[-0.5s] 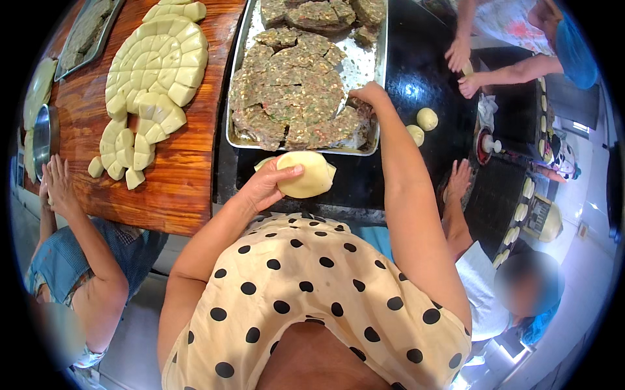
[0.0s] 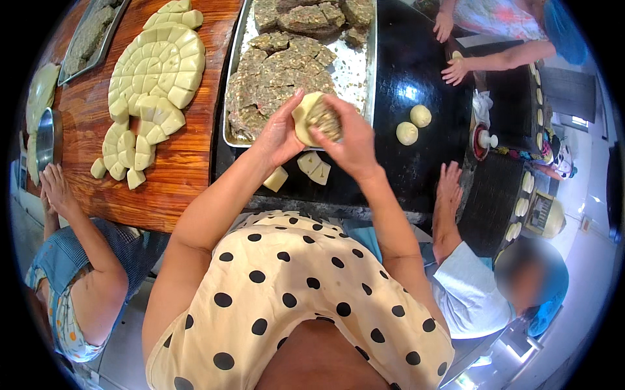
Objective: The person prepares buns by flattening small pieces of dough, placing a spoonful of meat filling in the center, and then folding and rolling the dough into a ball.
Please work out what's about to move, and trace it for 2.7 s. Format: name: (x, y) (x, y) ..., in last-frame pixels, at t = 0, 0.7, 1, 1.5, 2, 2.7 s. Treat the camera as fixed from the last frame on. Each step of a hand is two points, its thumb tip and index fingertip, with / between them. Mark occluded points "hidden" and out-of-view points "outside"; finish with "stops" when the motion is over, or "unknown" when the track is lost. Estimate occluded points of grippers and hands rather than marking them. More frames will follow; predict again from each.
flattened dough wrapper: (310, 119) (335, 134) (342, 145) (345, 150) (365, 149) (360, 134)
chunk of brown filling: (325, 120) (339, 138) (346, 149) (347, 152) (370, 148) (360, 128)
left hand: (299, 93)/(322, 99) (342, 124)/(340, 116) (346, 132)/(344, 122) (347, 133)/(348, 126) (361, 121)/(372, 134) (353, 93)/(374, 107)
right hand: (314, 131)/(329, 100) (368, 125)/(349, 114) (373, 133)/(354, 121) (380, 138)/(354, 125) (386, 130)/(378, 122) (408, 125)/(388, 102)

